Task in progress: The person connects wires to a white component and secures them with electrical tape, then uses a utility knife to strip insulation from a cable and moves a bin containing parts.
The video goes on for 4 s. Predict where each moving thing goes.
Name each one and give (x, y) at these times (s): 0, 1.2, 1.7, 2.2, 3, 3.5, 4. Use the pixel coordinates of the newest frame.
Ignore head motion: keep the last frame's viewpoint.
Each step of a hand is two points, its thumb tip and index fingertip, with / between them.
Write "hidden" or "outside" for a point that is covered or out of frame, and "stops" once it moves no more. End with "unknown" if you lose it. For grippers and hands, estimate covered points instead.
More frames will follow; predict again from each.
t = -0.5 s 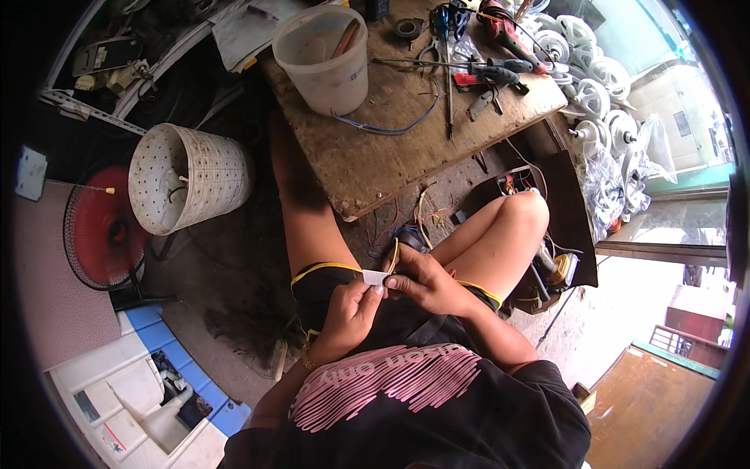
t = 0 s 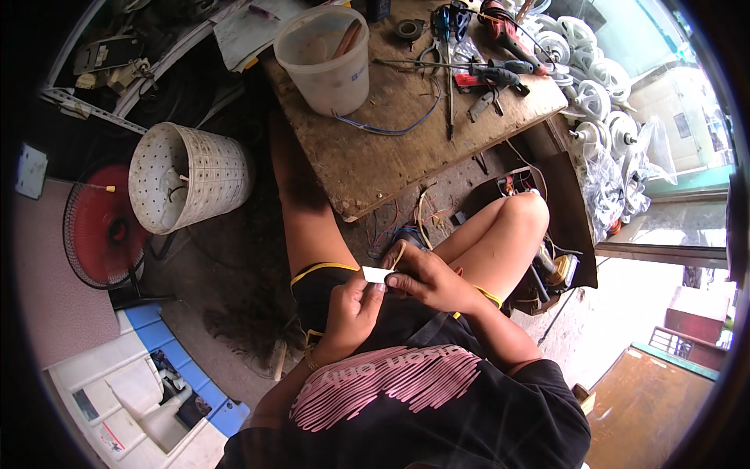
utility knife with wide silver blade: (383, 277) (420, 236) (385, 274) (389, 270) (414, 243) (420, 218) (391, 214)
thin yellow wire: (396, 259) (383, 283) (385, 283) (384, 287) (376, 263) (377, 248) (391, 274)
left hand: (379, 284)/(380, 282) (374, 301)/(371, 307) (379, 296)/(373, 304) (375, 305)/(370, 310) (369, 280)/(367, 290) (374, 262)/(369, 270) (377, 212)/(379, 211)
right hand: (389, 280)/(392, 267) (426, 245)/(423, 232) (392, 275)/(395, 267) (393, 273)/(395, 268) (406, 237)/(406, 227) (387, 226)/(393, 224) (388, 224)/(398, 193)

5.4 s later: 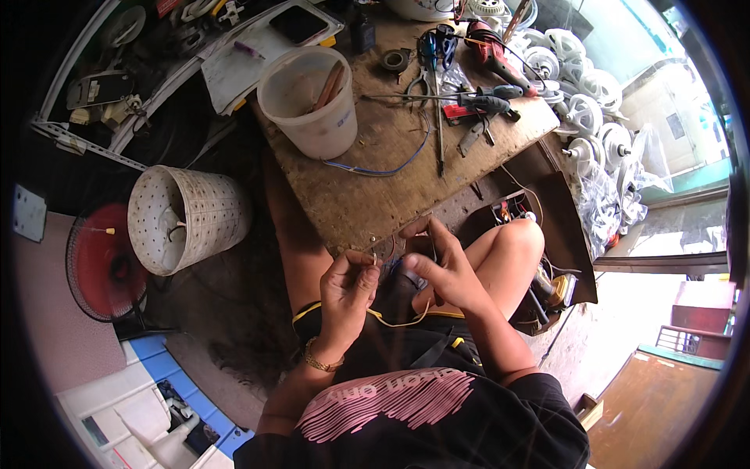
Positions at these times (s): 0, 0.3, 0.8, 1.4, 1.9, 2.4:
utility knife with wide silver blade: (435, 250) (423, 254) (379, 273) (379, 274) (407, 260) (408, 242)
thin yellow wire: (395, 325) (385, 303) (377, 305) (377, 297) (369, 302) (366, 264)
right hand: (403, 258)/(403, 236) (391, 269)/(390, 257) (381, 283)/(387, 254) (378, 285)/(383, 260) (380, 278)/(390, 253) (375, 260)/(373, 257)

